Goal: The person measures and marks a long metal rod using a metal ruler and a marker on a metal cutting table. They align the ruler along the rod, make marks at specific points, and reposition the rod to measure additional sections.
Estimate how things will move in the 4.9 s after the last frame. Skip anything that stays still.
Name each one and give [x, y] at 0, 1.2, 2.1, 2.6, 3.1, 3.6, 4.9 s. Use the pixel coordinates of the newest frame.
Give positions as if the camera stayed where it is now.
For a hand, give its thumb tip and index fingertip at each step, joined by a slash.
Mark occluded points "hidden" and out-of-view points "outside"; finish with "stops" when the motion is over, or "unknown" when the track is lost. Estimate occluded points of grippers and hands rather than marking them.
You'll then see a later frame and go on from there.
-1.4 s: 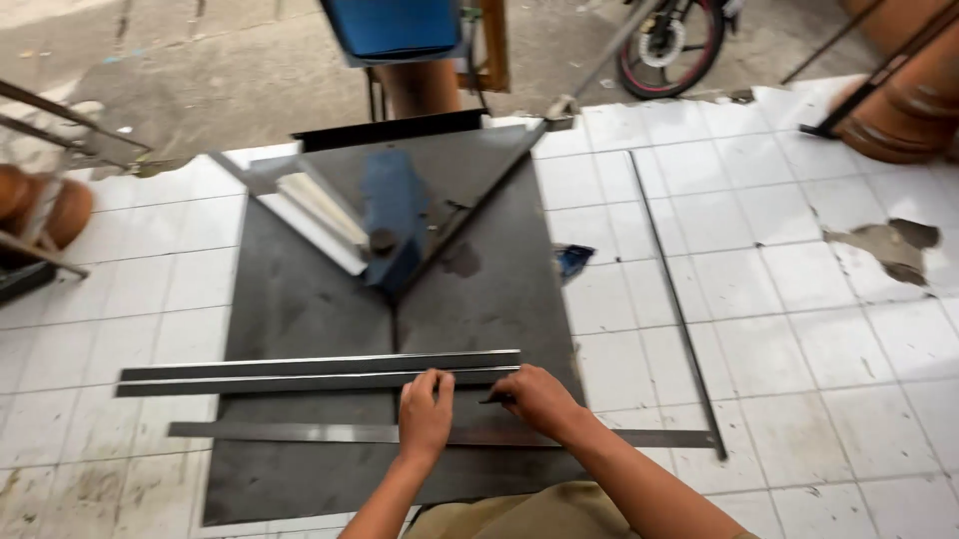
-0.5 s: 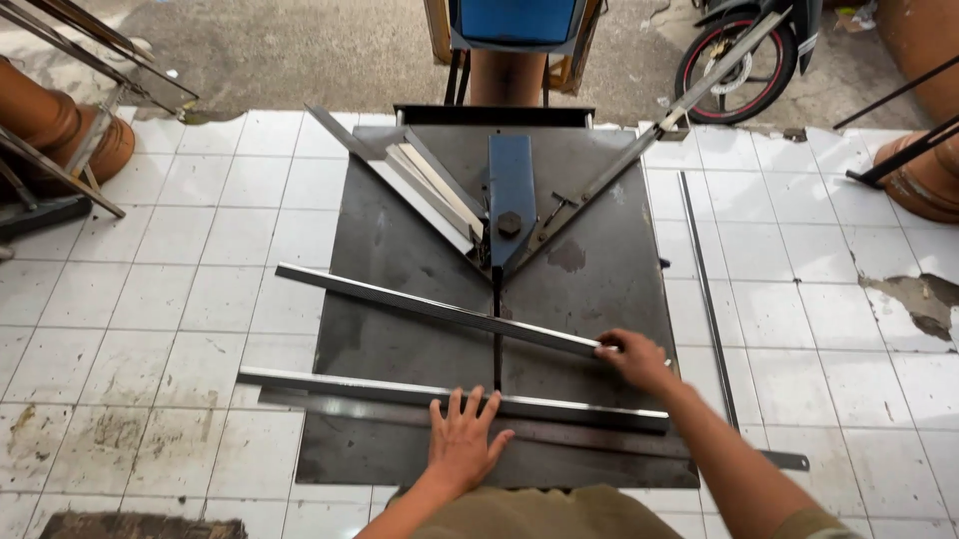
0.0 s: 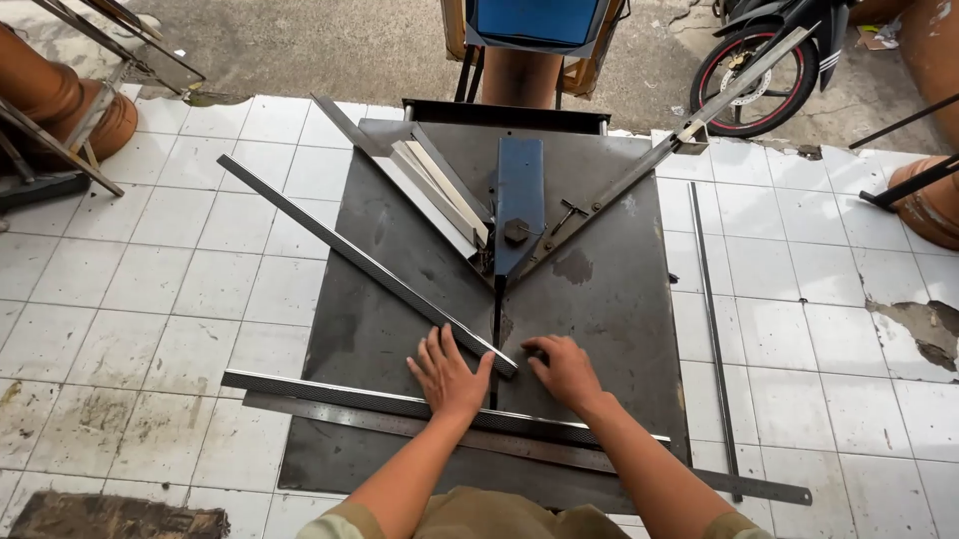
black frame moulding strip with silver edge: [367, 265] [397, 199] [395, 196] [398, 176] [394, 192] [372, 234] [648, 295]
left hand: [488, 354]/[446, 327] [476, 293]/[446, 256] [476, 289]/[446, 254] [475, 263]/[447, 230] [474, 287]/[451, 254] [459, 317]/[453, 307] [680, 208]/[681, 226]
right hand: [532, 361]/[524, 345] [554, 326]/[557, 301] [554, 325]/[558, 301] [550, 296]/[556, 273] [551, 315]/[560, 300] [534, 327]/[537, 327] [695, 266]/[677, 271]

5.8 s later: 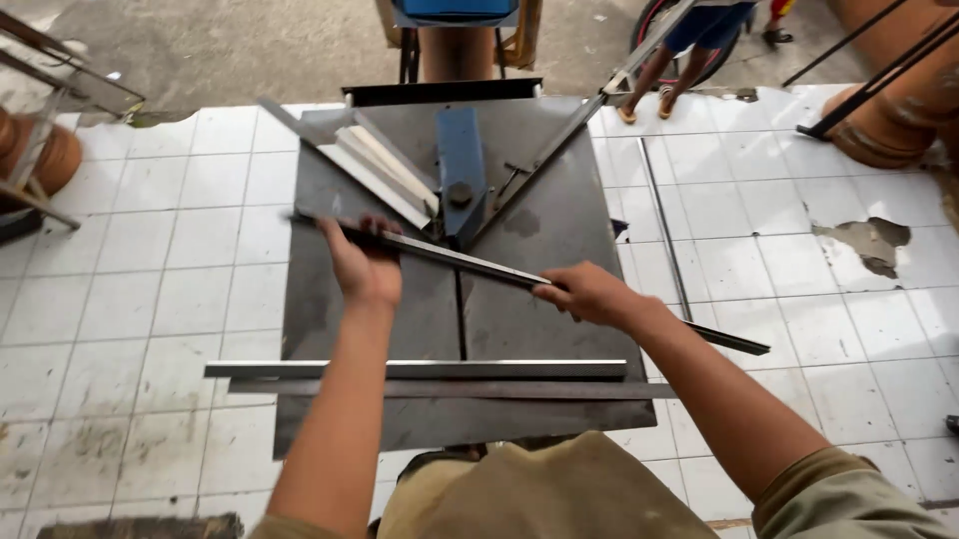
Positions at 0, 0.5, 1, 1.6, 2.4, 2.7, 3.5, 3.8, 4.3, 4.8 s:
black frame moulding strip with silver edge: [524, 280] [500, 362] [495, 365] [488, 354] [489, 350] [491, 355] [487, 361] stops
long steel ruler: [479, 389] [503, 400] [516, 388] [613, 328] [535, 341] [536, 341] [532, 346] [533, 346] [532, 352] [532, 356]
black marker pen: hidden hidden hidden [560, 397] [560, 397] [560, 397] hidden hidden [541, 394] [535, 335]
left hand: [321, 217]/[354, 218] [311, 395]/[338, 376] [309, 397]/[336, 374] [291, 377]/[322, 357] [301, 348]/[326, 347] [303, 361]/[326, 360] [300, 367]/[323, 363] [302, 372]/[325, 367] [299, 376]/[325, 368] [290, 379]/[321, 373]
right hand: [534, 288]/[558, 309] [518, 411]/[506, 394] [527, 409]/[523, 388] [648, 335]/[675, 332] [573, 346]/[576, 325] [557, 387]/[561, 380] [549, 395]/[536, 384] [546, 392]/[532, 391] [538, 359]/[524, 351] [513, 335]/[506, 333]

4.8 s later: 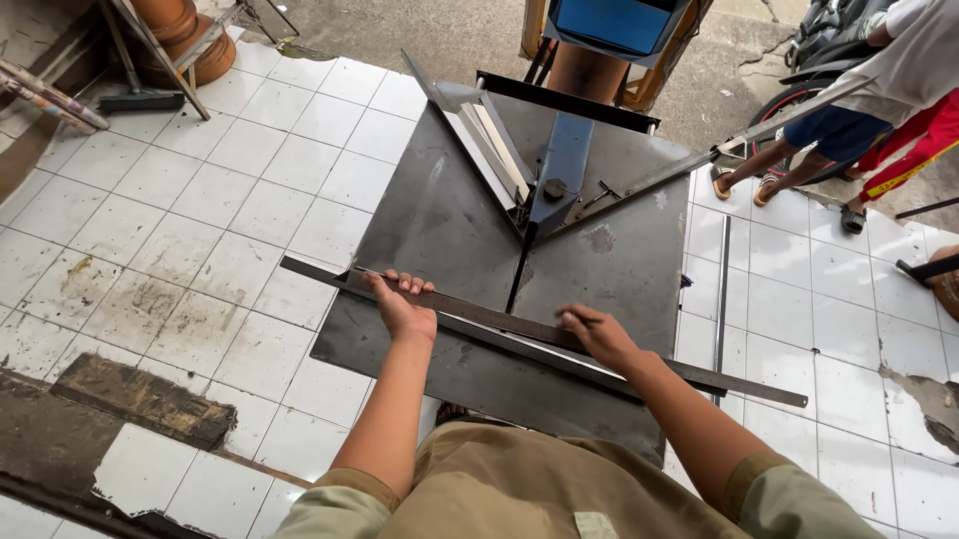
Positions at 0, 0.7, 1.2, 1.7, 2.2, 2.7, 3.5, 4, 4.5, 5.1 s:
black frame moulding strip with silver edge: [530, 332] [546, 324] [545, 312] [546, 307] [548, 306] [548, 304] [530, 287] [514, 267] [484, 237] [444, 222]
long steel ruler: [574, 340] [585, 338] [574, 332] [574, 329] [575, 327] [576, 323] [586, 310] [574, 298] [547, 277] [506, 262]
black marker pen: [586, 319] [606, 333] [625, 345] [626, 346] [627, 344] [628, 340] [663, 317] [654, 308] [600, 279] [633, 291]
left hand: [366, 274]/[392, 279] [371, 278]/[404, 280] [385, 257]/[428, 261] [390, 251]/[431, 254] [393, 247]/[433, 250] [388, 243]/[431, 251] [337, 231]/[371, 235] [328, 194]/[363, 192] [532, 269]/[524, 271] [499, 252]/[489, 250]
right hand: [563, 316]/[555, 315] [580, 334]/[594, 344] [587, 334]/[598, 338] [589, 335]/[599, 341] [591, 332]/[599, 338] [590, 330]/[600, 336] [626, 323]/[637, 333] [611, 312]/[621, 322] [563, 279]/[574, 294] [591, 303]/[592, 309]

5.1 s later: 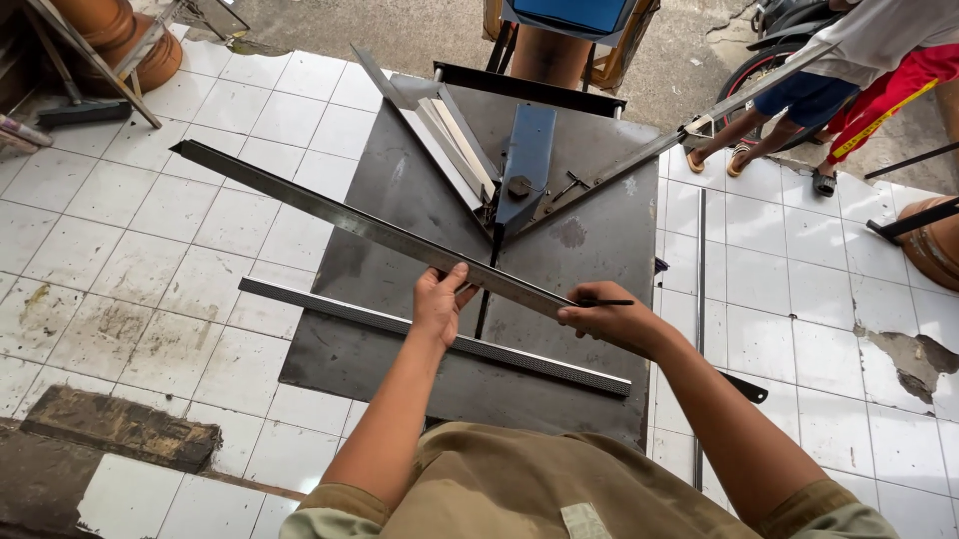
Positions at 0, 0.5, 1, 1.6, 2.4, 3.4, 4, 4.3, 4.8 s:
black frame moulding strip with silver edge: [405, 238] [404, 253] [403, 253] [409, 258] [409, 267] [408, 264] stops
long steel ruler: [474, 274] [475, 286] [477, 287] [485, 290] [487, 298] [484, 295] stops
black marker pen: [604, 302] [658, 284] [656, 270] [668, 280] stops
left hand: [467, 262]/[457, 260] [446, 270]/[437, 271] [443, 272]/[435, 273] [440, 275]/[432, 277] [439, 283]/[430, 283] [439, 283]/[432, 281] stops
right hand: [563, 313]/[565, 318] [616, 272]/[597, 279] [623, 286]/[618, 292] [631, 306]/[632, 301] [628, 319]/[626, 311] stops

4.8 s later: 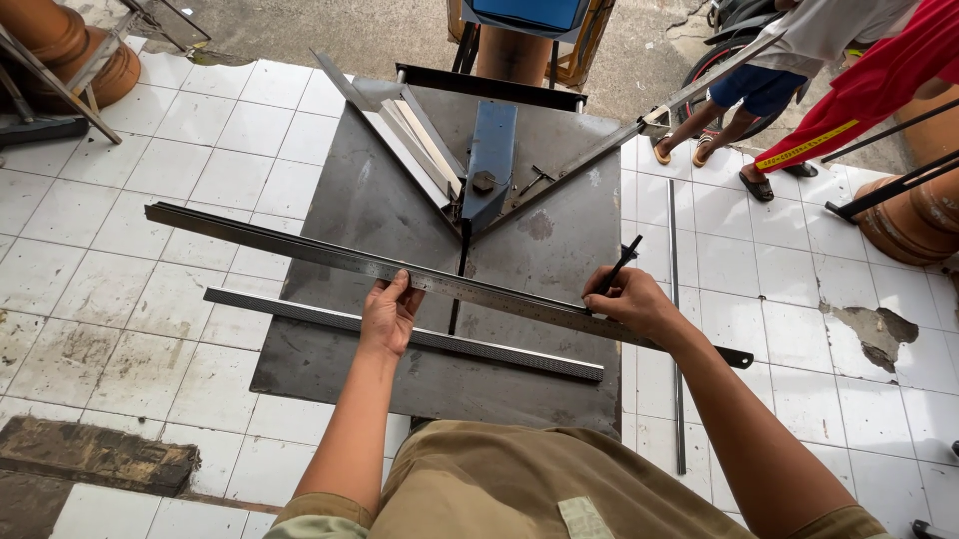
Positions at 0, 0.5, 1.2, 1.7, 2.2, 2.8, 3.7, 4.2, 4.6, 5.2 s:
black frame moulding strip with silver edge: [369, 259] [368, 258] [364, 266] [362, 330] [371, 352] stops
black frame moulding strip with silver edge: [405, 334] [405, 334] [405, 334] [405, 334] [405, 334] [405, 334] [392, 338] [383, 333] [363, 325] [382, 333]
long steel ruler: [448, 287] [448, 288] [446, 292] [427, 350] [435, 370] [449, 379] [503, 331] [487, 329] stops
black marker pen: [616, 268] [616, 267] [603, 285] [574, 378] [575, 404] [581, 414] [551, 338] [548, 347] [545, 378] [554, 386]
left hand: [403, 275]/[396, 273] [403, 274]/[396, 273] [399, 281]/[392, 282] [405, 340]/[396, 342] [412, 358]/[403, 369] [414, 368]/[414, 379] [379, 315]/[338, 311] [354, 302]/[325, 299] [333, 306]/[309, 299] [362, 326]/[325, 311]
right hand: [585, 304]/[583, 296] [584, 304]/[581, 296] [602, 293]/[587, 285] [582, 379]/[574, 370] [581, 403]/[575, 389] [582, 411]/[584, 392] [544, 350]/[543, 331] [546, 347]/[548, 335] [552, 384]/[534, 370] [574, 382]/[561, 364]

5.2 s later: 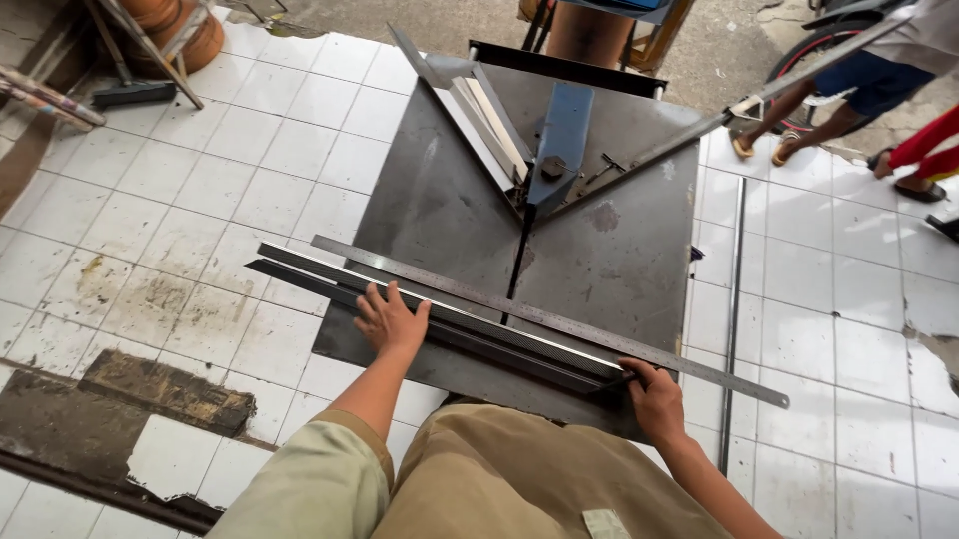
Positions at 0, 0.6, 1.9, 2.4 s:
black marker pen: [611, 383] [640, 377] [625, 380] [599, 382]
left hand: [426, 302]/[392, 284] [430, 316]/[397, 293] [480, 357]/[444, 304] [482, 357]/[442, 300]
right hand: [634, 381]/[622, 361] [650, 384]/[643, 373] [627, 393]/[627, 370] [604, 384]/[596, 372]

